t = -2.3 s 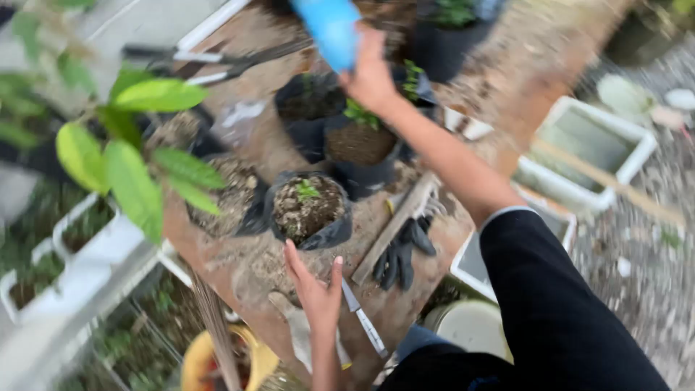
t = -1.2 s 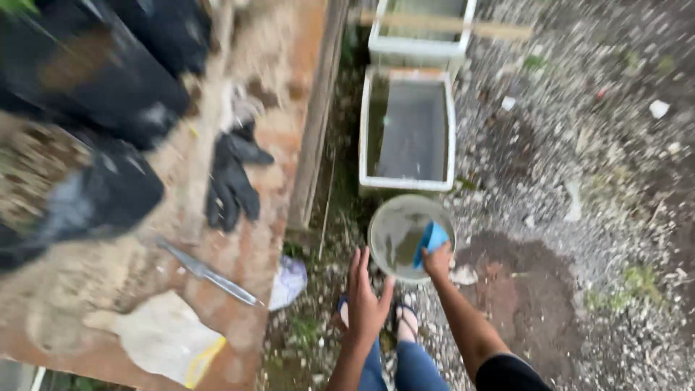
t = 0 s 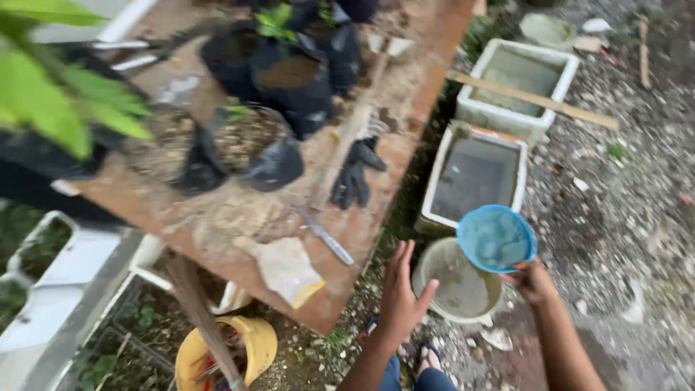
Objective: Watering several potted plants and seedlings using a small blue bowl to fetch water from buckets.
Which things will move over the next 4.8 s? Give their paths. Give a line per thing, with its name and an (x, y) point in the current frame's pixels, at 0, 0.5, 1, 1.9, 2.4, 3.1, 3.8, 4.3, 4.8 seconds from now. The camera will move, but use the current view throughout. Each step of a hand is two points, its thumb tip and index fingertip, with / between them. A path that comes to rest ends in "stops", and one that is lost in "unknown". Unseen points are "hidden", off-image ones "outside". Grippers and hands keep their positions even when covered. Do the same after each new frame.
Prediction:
small blue plastic bowl: (496, 239) (441, 153) (209, 149) (146, 168) (143, 185) (213, 159) (217, 161) (245, 120) (346, 167)
left hand: (435, 282)/(408, 243) (293, 354)/(246, 319) outside outside outside outside outside outside outside
right hand: (515, 266)/(512, 245) (471, 189)/(454, 173) (252, 161)/(237, 153) (164, 167)/(166, 160) (160, 177)/(159, 163) (223, 128)/(233, 131) (244, 173)/(243, 130) (271, 141)/(259, 120) (392, 187)/(385, 180)

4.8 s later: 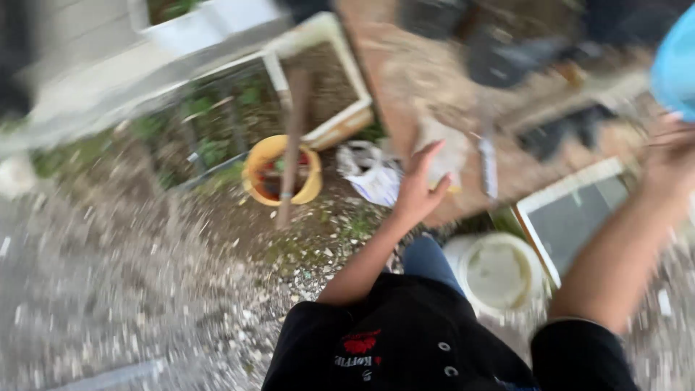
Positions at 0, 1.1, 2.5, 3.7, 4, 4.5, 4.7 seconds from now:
small blue plastic bowl: (678, 65) (498, 264) outside outside outside outside outside
left hand: (450, 176)/(439, 142) (515, 233)/(525, 215) (313, 151)/(297, 119) (294, 47)/(276, 21) (312, 11)/outside (316, 16)/(302, 1) (316, 14)/outside
right hand: outside (498, 279)/(504, 276) outside outside outside outside outside

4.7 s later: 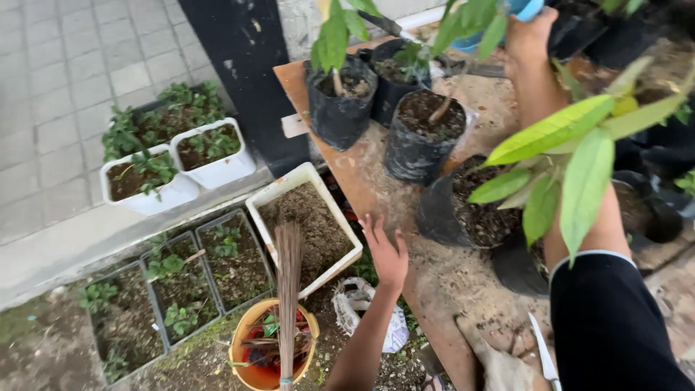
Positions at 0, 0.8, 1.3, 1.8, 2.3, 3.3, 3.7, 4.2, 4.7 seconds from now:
small blue plastic bowl: (500, 17) (541, 56) outside outside outside outside (583, 314) (388, 181) (356, 101)
left hand: (397, 230)/(381, 216) (396, 220)/(380, 207) (466, 322)/(452, 294) (484, 304)/(466, 274) (528, 275)/(502, 242) (478, 314)/(461, 287) (426, 308)/(411, 282) (298, 283)/(281, 268) (232, 282)/(215, 271)
right hand: (509, 17)/(530, 6) (591, 63)/(583, 49) outside outside outside outside (629, 379)/(602, 341) (419, 209)/(408, 200) (368, 109)/(371, 110)

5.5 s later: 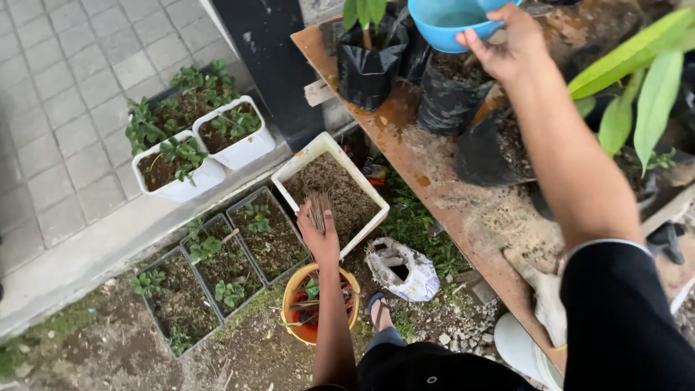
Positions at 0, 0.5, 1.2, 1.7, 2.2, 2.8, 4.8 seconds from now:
small blue plastic bowl: (462, 15) (545, 32) (601, 15) (615, 100) outside outside hidden
left hand: (328, 211)/(310, 203) (378, 184)/(361, 171) (419, 186)/(401, 170) (474, 204)/(455, 186) (498, 236)/(483, 215) (548, 274)/(542, 248) (613, 296)/(591, 265)
right hand: (492, 14)/(489, 13) (556, 43)/(575, 30) (615, 19)/(629, 12) (686, 109)/(639, 107) outside outside unknown

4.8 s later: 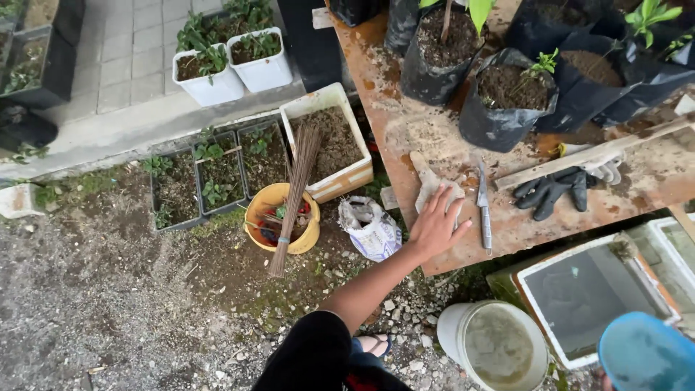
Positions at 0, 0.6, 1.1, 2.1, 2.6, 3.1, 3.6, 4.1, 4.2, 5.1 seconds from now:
small blue plastic bowl: hidden (609, 268) (556, 219) (561, 224) (568, 209) (572, 122) (628, 104) (667, 63) (634, 52) (555, 68)
left hand: (469, 221)/(460, 196) (474, 228)/(469, 203) (476, 232)/(472, 206) (479, 238)/(477, 206) (477, 245)/(474, 213) (473, 239)/(469, 209) (474, 238)/(471, 210) (478, 237)/(476, 209) (478, 236)/(476, 209) (473, 237)/(468, 212)

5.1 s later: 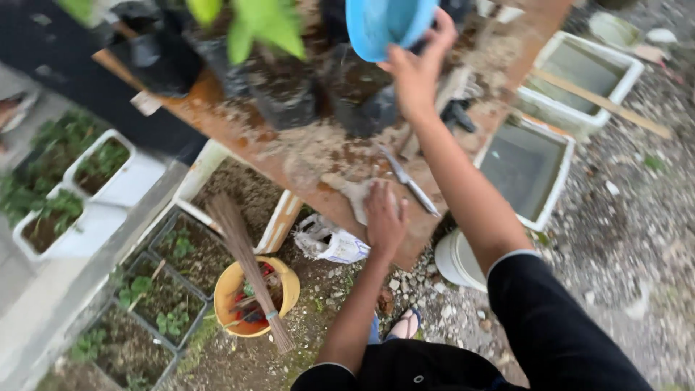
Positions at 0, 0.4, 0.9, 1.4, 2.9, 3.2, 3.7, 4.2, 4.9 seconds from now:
small blue plastic bowl: (391, 20) (548, 182) (515, 237) (484, 236) outside outside outside outside outside
left hand: (405, 201)/(387, 181) (396, 199)/(376, 179) (346, 165)/(323, 136) (378, 158)/(363, 125) outside outside outside outside outside
right hand: (394, 53)/(437, 15) (538, 209)/(564, 200) (498, 246)/(530, 242) (486, 254)/(494, 247) outside outside outside outside outside

